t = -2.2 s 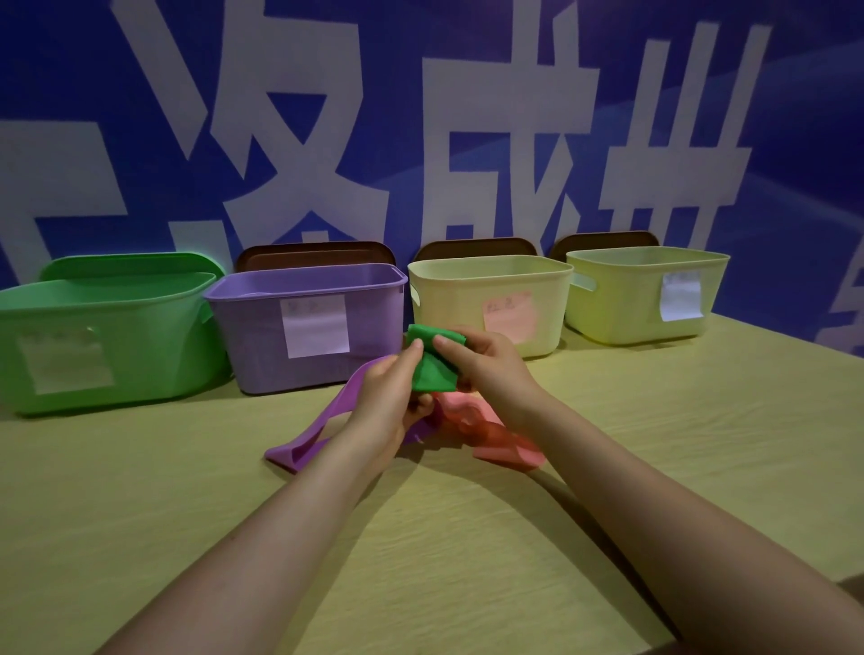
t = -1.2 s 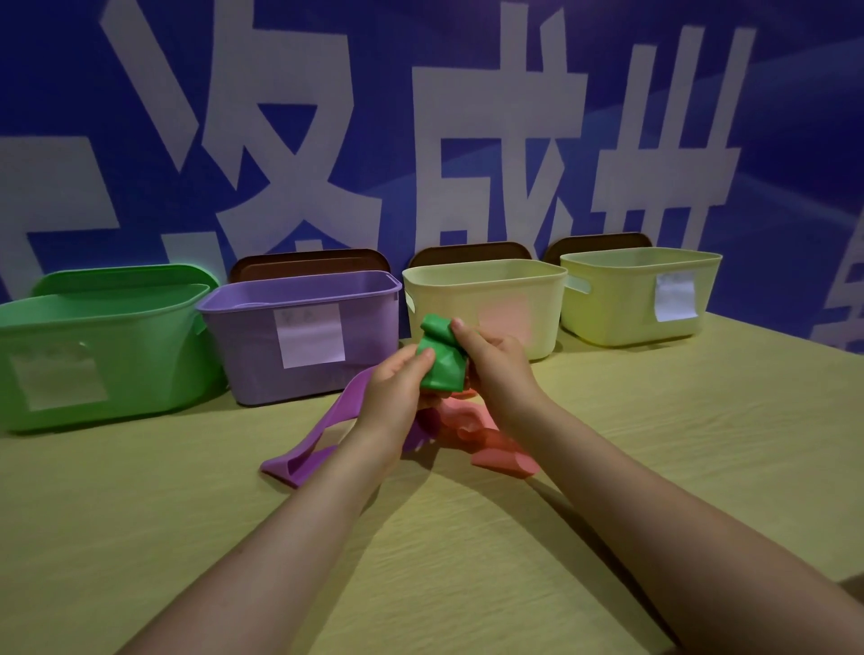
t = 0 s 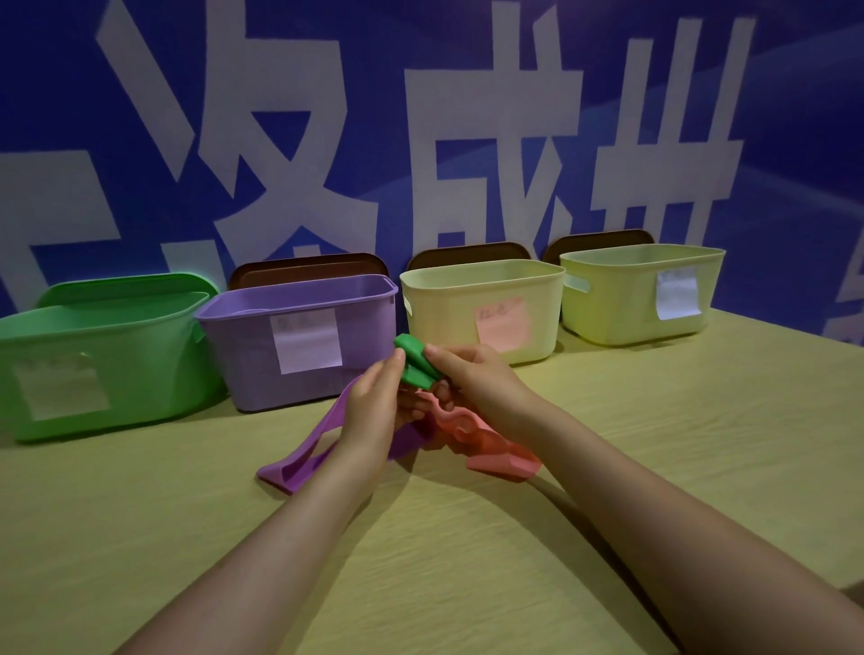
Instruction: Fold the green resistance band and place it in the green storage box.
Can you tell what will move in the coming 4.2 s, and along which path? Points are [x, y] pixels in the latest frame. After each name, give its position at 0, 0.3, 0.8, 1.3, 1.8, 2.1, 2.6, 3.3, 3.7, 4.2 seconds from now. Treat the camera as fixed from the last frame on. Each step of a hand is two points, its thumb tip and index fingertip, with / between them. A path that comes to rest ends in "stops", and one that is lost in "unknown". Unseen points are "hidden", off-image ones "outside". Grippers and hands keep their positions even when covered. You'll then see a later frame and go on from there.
green resistance band: [417, 362] [415, 363] [423, 352] [408, 351] [412, 365] [413, 355] [420, 366] [420, 368] [422, 386] [409, 336]
left hand: [400, 351]/[423, 362] [399, 354]/[428, 367] [405, 354]/[420, 372] [397, 353]/[421, 371] [401, 355]/[429, 366] [407, 359]/[430, 350] [411, 368]/[440, 379] [410, 367]/[435, 390] [409, 385]/[427, 383] [395, 352]/[411, 342]
right hand: [426, 349]/[412, 370] [425, 356]/[413, 376] [436, 345]/[425, 356] [420, 359]/[408, 335] [430, 354]/[402, 342] [426, 343]/[418, 370] [419, 357]/[427, 376] [427, 348]/[427, 368] [431, 369]/[440, 391] [417, 325]/[422, 333]

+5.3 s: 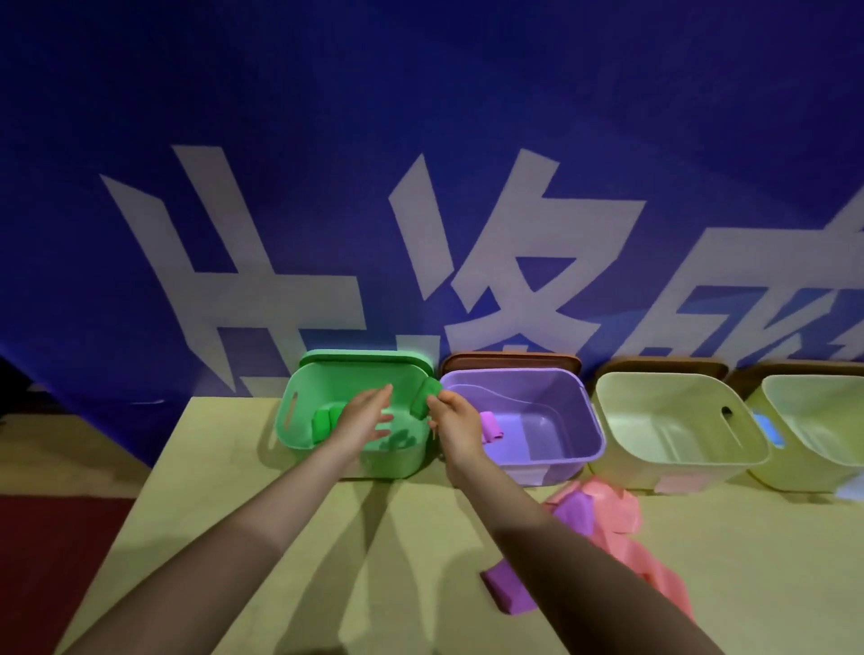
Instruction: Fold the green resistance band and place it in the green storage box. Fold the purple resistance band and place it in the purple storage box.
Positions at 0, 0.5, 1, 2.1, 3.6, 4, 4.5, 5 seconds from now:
green resistance band: [425, 397] [378, 404] [375, 411] stops
purple resistance band: [543, 551] [543, 551] [543, 551] [543, 551] [567, 553] [642, 530] [670, 499] [599, 519]
pink resistance band: [628, 540] [628, 540] [628, 540] [628, 540] [622, 555] [639, 559] [605, 539] [605, 539]
left hand: [389, 388]/[392, 392] [288, 392]/[295, 406] [287, 390]/[297, 405] [286, 388]/[297, 402] [559, 534]/[532, 521] [622, 470]/[638, 478] [641, 422]/[654, 434] [549, 441]/[559, 454]
right hand: [425, 403]/[424, 406] [382, 401]/[380, 411] [381, 414]/[374, 420] [386, 393]/[384, 411] [659, 566]/[655, 554] [649, 498]/[636, 488] [651, 434]/[658, 464] [602, 471]/[604, 482]

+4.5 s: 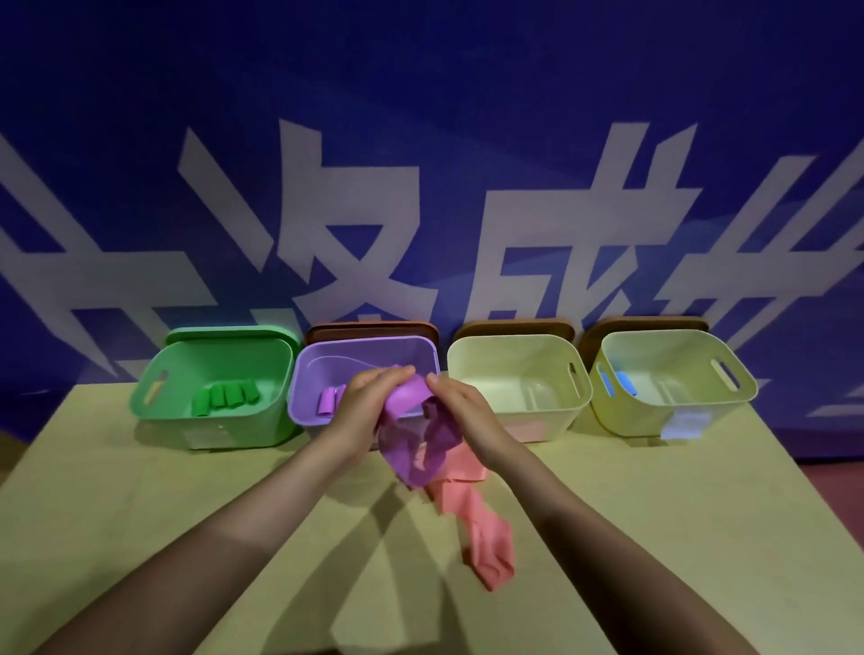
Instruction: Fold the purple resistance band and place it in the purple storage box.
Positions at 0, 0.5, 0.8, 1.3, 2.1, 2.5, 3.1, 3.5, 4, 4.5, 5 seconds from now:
purple resistance band: [416, 429] [345, 439] [262, 460] [204, 412] [278, 431] [268, 411] [222, 426] [236, 400] [248, 401] [223, 386] [208, 382]
left hand: [411, 367]/[416, 375] [311, 385]/[307, 394] [189, 367]/[178, 386] [156, 374]/[122, 390] [210, 369]/[231, 387] [231, 369]/[240, 378] [201, 346]/[189, 366] [169, 336]/[231, 339] [201, 353]/[248, 349] [155, 311]/[196, 302] [102, 312]/[134, 296]
right hand: [425, 378]/[424, 403] [353, 408]/[360, 419] [284, 406]/[292, 439] [242, 381]/[238, 397] [261, 359]/[246, 373] [269, 361]/[253, 374] [217, 396]/[216, 391] [223, 375]/[218, 384] [229, 374]/[226, 386] [209, 429]/[228, 417] [263, 441]/[253, 422]

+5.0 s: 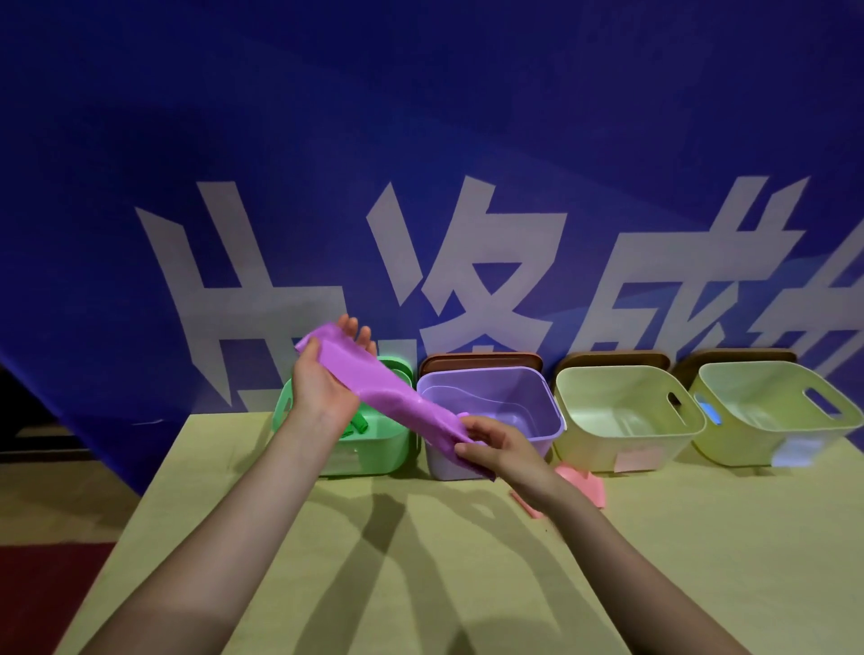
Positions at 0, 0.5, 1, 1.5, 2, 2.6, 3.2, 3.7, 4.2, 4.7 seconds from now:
purple resistance band: [394, 397] [397, 408] [393, 409] [395, 418] [398, 426] [371, 393] [392, 418] [407, 419] [434, 401] [451, 458]
left hand: [322, 333]/[349, 319] [312, 358]/[335, 343] [309, 366]/[333, 349] [331, 354]/[356, 346] [330, 355]/[356, 348] [359, 347]/[386, 340] [324, 336]/[347, 323] [343, 326]/[372, 320] [422, 330]/[468, 344] [452, 351]/[489, 373]
right hand: [452, 450]/[445, 432] [495, 432]/[463, 420] [489, 437]/[453, 417] [474, 445]/[486, 445] [467, 444]/[452, 429] [437, 454]/[439, 441] [431, 460]/[438, 480] [473, 495]/[473, 499] [493, 433]/[490, 419] [484, 378]/[463, 366]

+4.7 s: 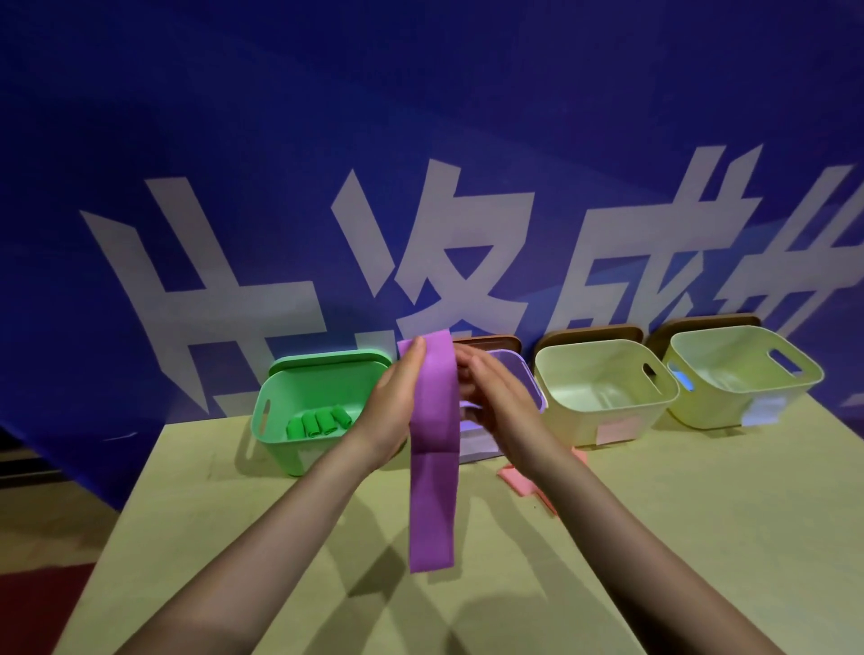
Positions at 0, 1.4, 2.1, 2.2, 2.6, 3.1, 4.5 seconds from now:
purple resistance band: [433, 446] [438, 457] [443, 459] [441, 460] [458, 419] [452, 435] [474, 472]
left hand: [426, 338]/[465, 357] [441, 370]/[462, 370] [435, 370]/[459, 376] [440, 375]/[459, 379] [450, 381]/[463, 395] [447, 374]/[464, 386] [467, 398]/[484, 405]
right hand: [460, 362]/[439, 352] [463, 366]/[456, 366] [476, 385]/[455, 375] [475, 388]/[452, 374] [466, 395]/[462, 400] [470, 384]/[467, 392] [485, 392]/[481, 389]

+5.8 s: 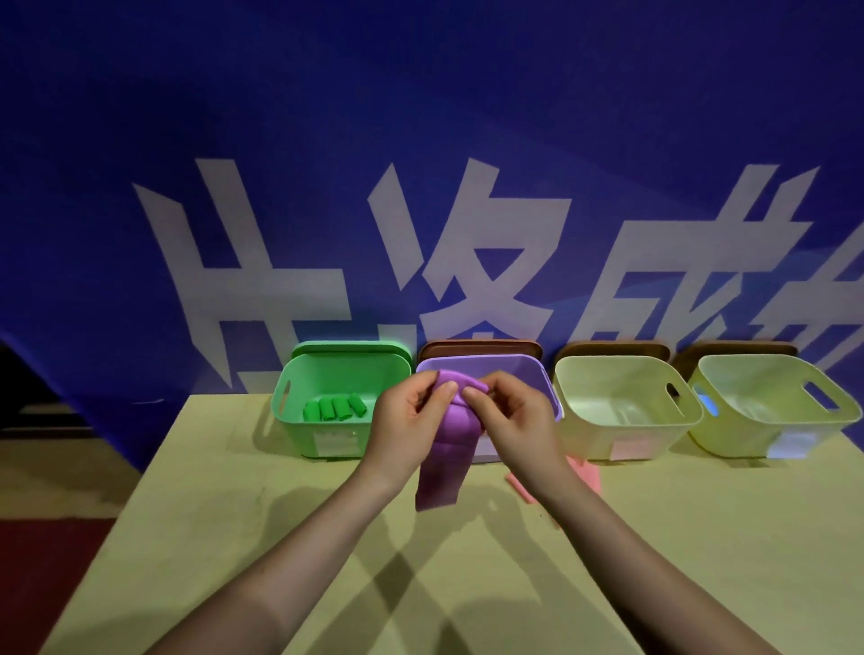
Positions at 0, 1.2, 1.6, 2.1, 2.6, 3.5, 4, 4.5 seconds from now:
purple resistance band: [451, 436] [403, 440] [414, 444] [425, 438] [448, 449] [428, 447] [441, 434] [430, 448]
left hand: [452, 381]/[458, 391] [403, 392]/[422, 394] [399, 381]/[428, 392] [420, 394]/[434, 390] [442, 377]/[456, 393] [434, 377]/[451, 390] [443, 384]/[456, 399] [414, 390]/[446, 397]
right hand: [463, 389]/[471, 407] [423, 401]/[418, 386] [434, 397]/[414, 384] [439, 383]/[433, 400] [451, 376]/[451, 413] [442, 390]/[424, 389] [459, 383]/[447, 372] [457, 402]/[433, 374]

